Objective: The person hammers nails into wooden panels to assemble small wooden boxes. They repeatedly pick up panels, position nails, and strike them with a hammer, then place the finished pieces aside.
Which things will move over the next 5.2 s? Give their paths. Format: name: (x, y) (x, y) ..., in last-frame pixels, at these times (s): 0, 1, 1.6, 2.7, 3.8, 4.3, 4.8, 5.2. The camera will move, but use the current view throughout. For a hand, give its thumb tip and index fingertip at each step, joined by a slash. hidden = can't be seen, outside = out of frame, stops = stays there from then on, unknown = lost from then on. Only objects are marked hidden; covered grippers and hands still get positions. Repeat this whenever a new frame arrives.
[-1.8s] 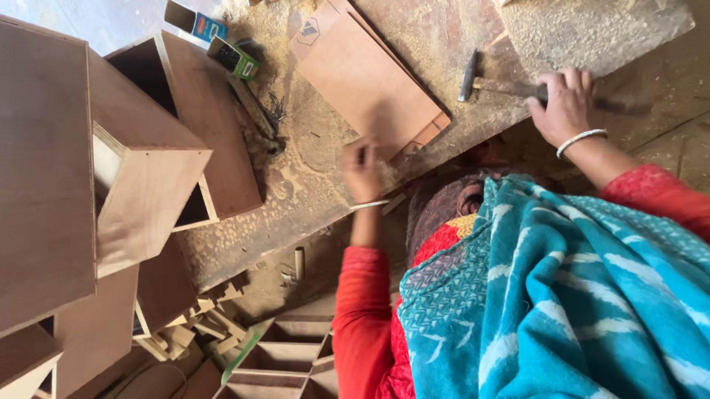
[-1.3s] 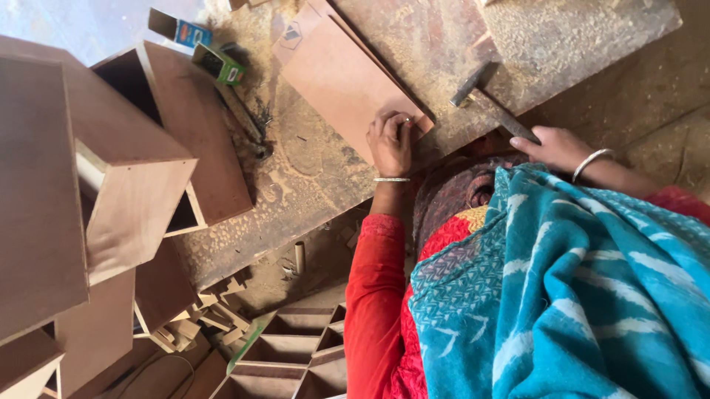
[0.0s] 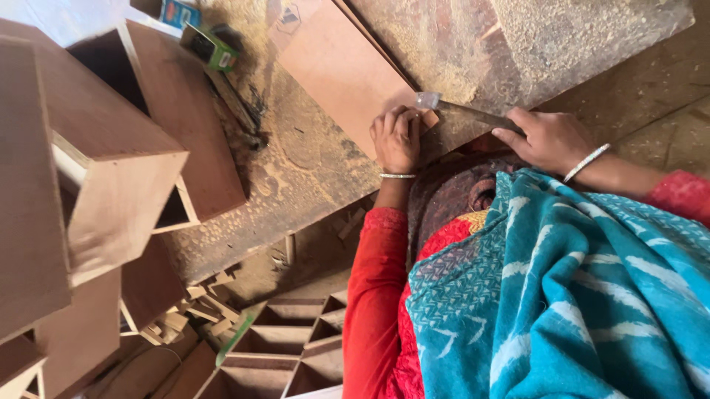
wooden-handled hammer: (466, 112) (492, 99) (490, 113) (476, 116) (413, 145) (476, 34) (483, 55) hidden
thick wooden board: (428, 119) (428, 119) (428, 119) (428, 119) (428, 119) (428, 119) (403, 132) (394, 118)
small metal nail: (416, 112) (415, 110) (415, 110) (415, 110) (415, 110) (415, 110) (418, 87) (421, 61)
small metal nail: hidden hidden (313, 134) (370, 144) (367, 145) (378, 138) (368, 131) (357, 124)
left hand: (416, 116)/(412, 110) (281, 133)/(273, 134) (319, 133)/(317, 129) (370, 144)/(368, 141) (376, 148)/(369, 142) (372, 145)/(363, 137) (383, 142)/(356, 138) (363, 159)/(339, 151)
right hand: (497, 133)/(510, 119) (511, 135)/(532, 139) (506, 145)/(527, 149) (496, 145)/(512, 143) (448, 152)/(465, 137) (488, 73)/(502, 63) (409, 94)/(420, 92) (428, 44)/(424, 52)

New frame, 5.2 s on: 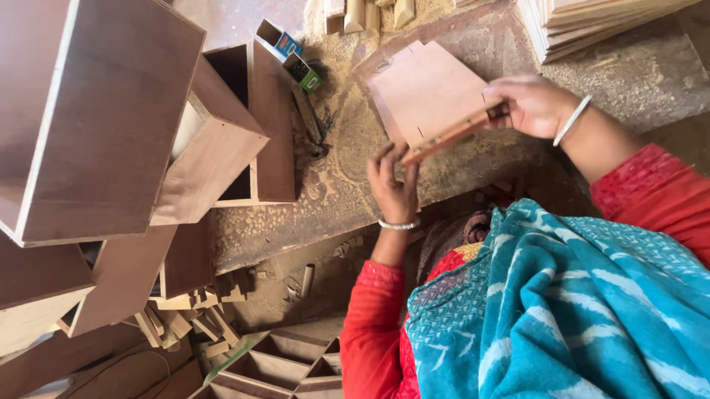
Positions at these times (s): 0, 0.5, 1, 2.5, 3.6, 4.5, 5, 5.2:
thin plywood panel: (427, 91) outside outside (408, 13) (413, 16) (421, 19) stops
thick wooden board: (450, 135) (425, 97) (442, 97) (472, 115) (463, 114) stops
small metal nail: (484, 98) (488, 35) (479, 26) (495, 74) (505, 65) stops
small metal nail: (420, 132) (390, 70) (386, 61) (403, 129) (410, 122) stops
left hand: (417, 161)/(401, 146) (393, 118)/(381, 111) (408, 103)/(381, 95) (393, 97)/(389, 77) (399, 91)/(397, 70) (407, 93)/(401, 67) stops
right hand: (492, 90)/(487, 97) (506, 7)/outside (497, 7)/outside (503, 45)/(480, 36) (514, 38)/(491, 30) (517, 41)/(494, 33) stops

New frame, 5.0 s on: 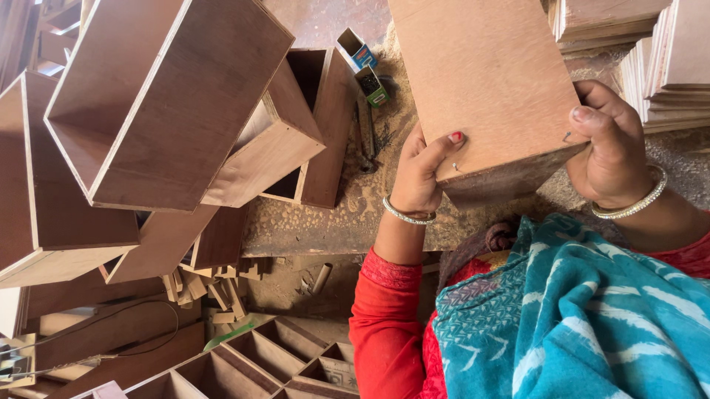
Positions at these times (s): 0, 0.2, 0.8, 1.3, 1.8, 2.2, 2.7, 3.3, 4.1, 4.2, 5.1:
wooden-handled hammer: hidden hidden hidden (606, 181) (669, 122) (562, 158) (601, 101) (530, 133) (534, 125) outside (617, 134)
thin plywood panel: (487, 72) (488, 72) (484, 74) (459, 74) (474, 61) (478, 60) (476, 62) (471, 74) (476, 67) (473, 62) (468, 67)
thick wooden board: (506, 181) (506, 180) (503, 179) (490, 173) (504, 175) (502, 180) (503, 182) (499, 193) (500, 189) (496, 179) (494, 183)
small metal nail: (567, 136) (567, 137) (563, 137) (540, 134) (559, 126) (564, 122) (563, 123) (558, 119) (553, 114) (552, 114) (549, 134)
small metal nail: (455, 167) (456, 168) (452, 169) (430, 166) (455, 159) (462, 157) (463, 157) hidden hidden hidden hidden
left hand: (456, 139)/(455, 110) (456, 140)/(455, 110) (453, 141)/(452, 109) (432, 133)/(431, 102) (454, 131)/(451, 99) (458, 133)/(459, 102) (457, 134)/(457, 106) (450, 133)/(451, 109) (453, 130)/(452, 106) (453, 127)/(451, 102) (447, 133)/(448, 105)
right hand: (583, 113)/(559, 97) (583, 114)/(560, 98) (577, 113)/(555, 97) (601, 211)/(621, 200) (651, 178)/(666, 180) (602, 201)/(614, 176) (574, 198)/(586, 173) (576, 187)/(594, 163) (565, 194)/(590, 171) (563, 197)/(588, 174) (631, 189)/(658, 165)

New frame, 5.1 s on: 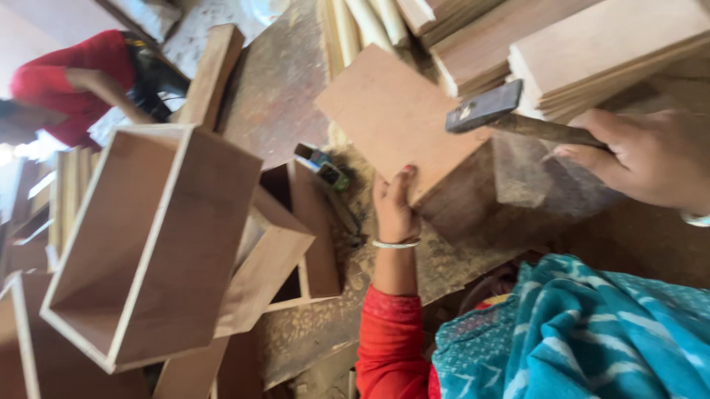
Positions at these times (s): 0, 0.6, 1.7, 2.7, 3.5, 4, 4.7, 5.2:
wooden-handled hammer: (527, 125) (513, 103) (513, 103) (549, 137) outside (540, 156) (582, 133) (542, 151)
thin plywood panel: (402, 120) (406, 134) (402, 131) (403, 132) (405, 131) (401, 130) (408, 143) (358, 174)
thick wooden board: (461, 196) (478, 203) (478, 202) (479, 208) (487, 204) (483, 206) (489, 214) (466, 230)
left hand: (407, 172)/(399, 152) (415, 185)/(404, 164) (416, 187)/(401, 165) (420, 188)/(406, 164) (419, 186)/(406, 160) (419, 186)/(406, 161) (422, 198)/(411, 175) (356, 248)/(359, 224)
right hand: (558, 159)/(567, 135) (503, 156)/(510, 149) (503, 152)/(508, 148) (604, 177)/(627, 163) (597, 190)/(624, 176) (587, 188)/(614, 175) (600, 170)/(624, 179) (534, 178)/(544, 164)

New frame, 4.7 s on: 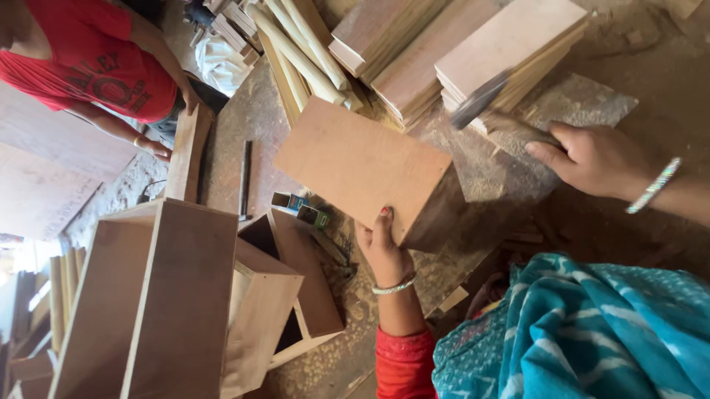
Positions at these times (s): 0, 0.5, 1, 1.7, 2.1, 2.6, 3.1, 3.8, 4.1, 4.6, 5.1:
wooden-handled hammer: (510, 125) (495, 147) (528, 158) stops
thin plywood panel: (364, 167) (326, 206) (332, 197) (392, 178) (396, 171) stops
thick wooden board: (438, 215) (425, 234) (477, 185) (431, 195) (412, 182) (398, 178) stops
thin plywood panel: (510, 44) (510, 44) (510, 44) (510, 44) (510, 44) (534, 30) (547, 41) (531, 40) (528, 40) (531, 29) (498, 76)
left hand: (383, 214)/(370, 195) (334, 274)/(334, 251) (371, 251)/(379, 232) (426, 243)/(403, 225) (420, 229)/(407, 218) (416, 239)/(391, 235) (442, 235)/(426, 233) (451, 223)/(440, 218) (488, 171)/(480, 164) (526, 94)/(503, 98) (495, 137)/(507, 140)
right hand: (534, 154)/(559, 157) (494, 173)/(500, 158) (550, 144)/(554, 138) (409, 232)/(406, 205) (416, 205)/(416, 191) (483, 92)/(501, 72) (548, 75)/(571, 64) (539, 64)/(570, 38) (581, 8)/outside outside unknown

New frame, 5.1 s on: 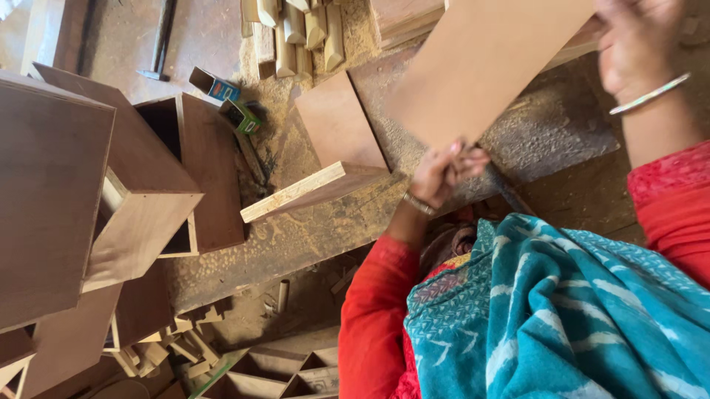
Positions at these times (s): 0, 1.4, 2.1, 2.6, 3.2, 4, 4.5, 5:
wooden-handled hammer: (501, 185) (497, 166) (488, 149) (514, 158) (502, 160) (507, 177) stops
thin plywood panel: (488, 64) (409, 119) stops
left hand: (456, 139)/(468, 145) (384, 213)/(392, 209) (272, 164)/(271, 163) (274, 185)/(263, 175) (308, 198)/(304, 193) (456, 170)/(455, 167) (454, 162)/(452, 159) (456, 162)/(453, 158)

